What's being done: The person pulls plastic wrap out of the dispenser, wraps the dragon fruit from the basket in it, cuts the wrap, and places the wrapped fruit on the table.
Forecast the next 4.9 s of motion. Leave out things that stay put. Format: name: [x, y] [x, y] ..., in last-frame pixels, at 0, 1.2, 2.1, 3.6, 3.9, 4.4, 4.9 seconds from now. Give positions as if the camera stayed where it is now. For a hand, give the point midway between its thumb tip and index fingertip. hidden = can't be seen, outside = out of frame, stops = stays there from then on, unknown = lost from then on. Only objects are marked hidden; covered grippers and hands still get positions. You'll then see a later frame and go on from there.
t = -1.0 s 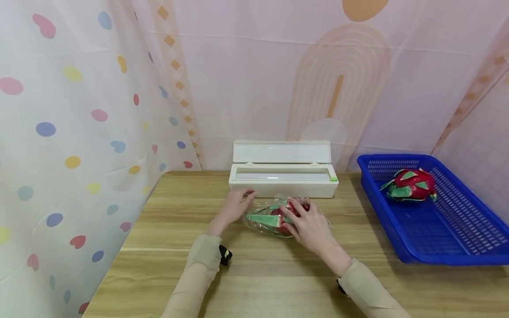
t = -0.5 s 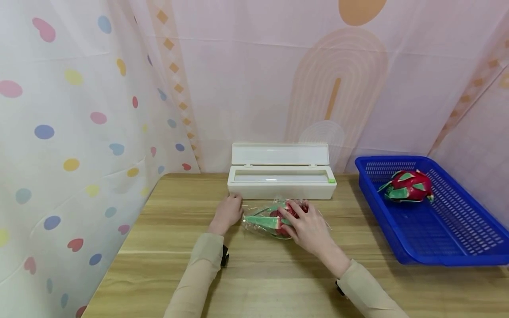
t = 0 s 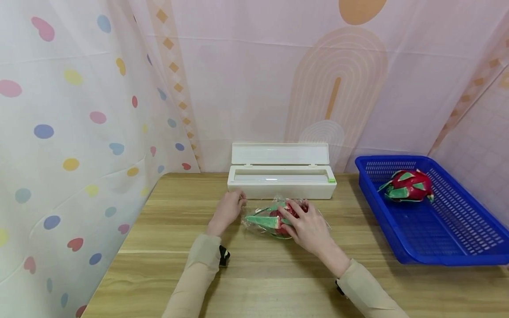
left hand: [235, 200] [262, 207] [266, 220] [278, 213] [286, 215] stops
right hand: [267, 216] [266, 214] [266, 214] [287, 204] [292, 205] [308, 223] [307, 213]

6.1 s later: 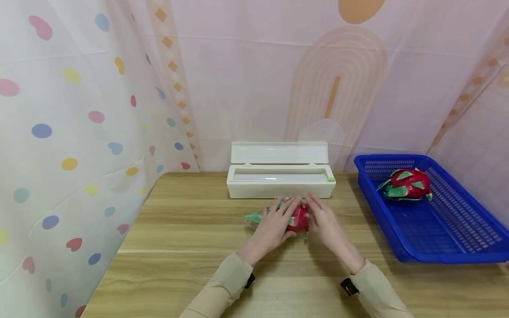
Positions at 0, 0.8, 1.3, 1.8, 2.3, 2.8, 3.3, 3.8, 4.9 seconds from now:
dragon fruit wrapped in plastic: [286, 217] [286, 217] [285, 216] [281, 216] [267, 215] [241, 212] [203, 207] [173, 208] [167, 210]
right hand: [294, 204] [296, 202] [294, 204] [287, 207] [337, 194] [359, 201] [358, 201] [358, 201] [355, 196]

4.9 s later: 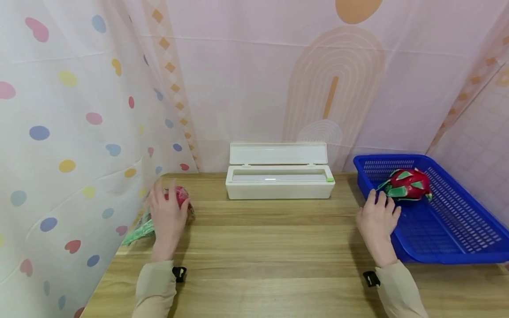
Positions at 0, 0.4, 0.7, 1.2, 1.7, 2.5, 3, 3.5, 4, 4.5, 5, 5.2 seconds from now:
left hand: [174, 189] [212, 180] [227, 176] [228, 181] [227, 180] [226, 180] [228, 179] [229, 180] [229, 176] [229, 172] [228, 169] [228, 167]
right hand: [355, 196] [322, 178] [309, 176] [308, 181] [308, 179] [307, 176] [306, 176] [307, 177] [308, 173] [308, 169] [309, 165] [309, 163]

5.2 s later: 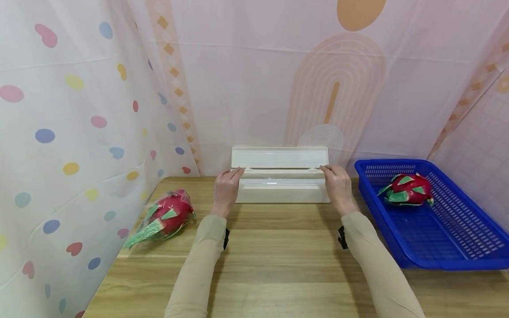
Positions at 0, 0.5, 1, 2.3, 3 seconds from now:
clear plastic wrap sheet: [282, 177] [282, 174] [282, 172] [282, 166] hidden
left hand: [230, 170] [229, 166] [228, 163] [223, 153] unknown
right hand: [311, 167] [312, 164] [313, 160] [320, 148] unknown

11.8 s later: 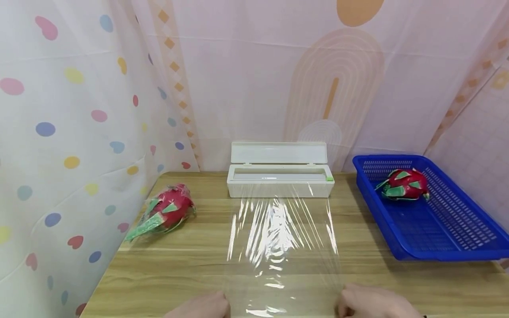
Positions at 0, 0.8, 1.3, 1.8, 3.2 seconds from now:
left hand: outside [237, 303] stops
right hand: outside outside outside [340, 296] [392, 176]

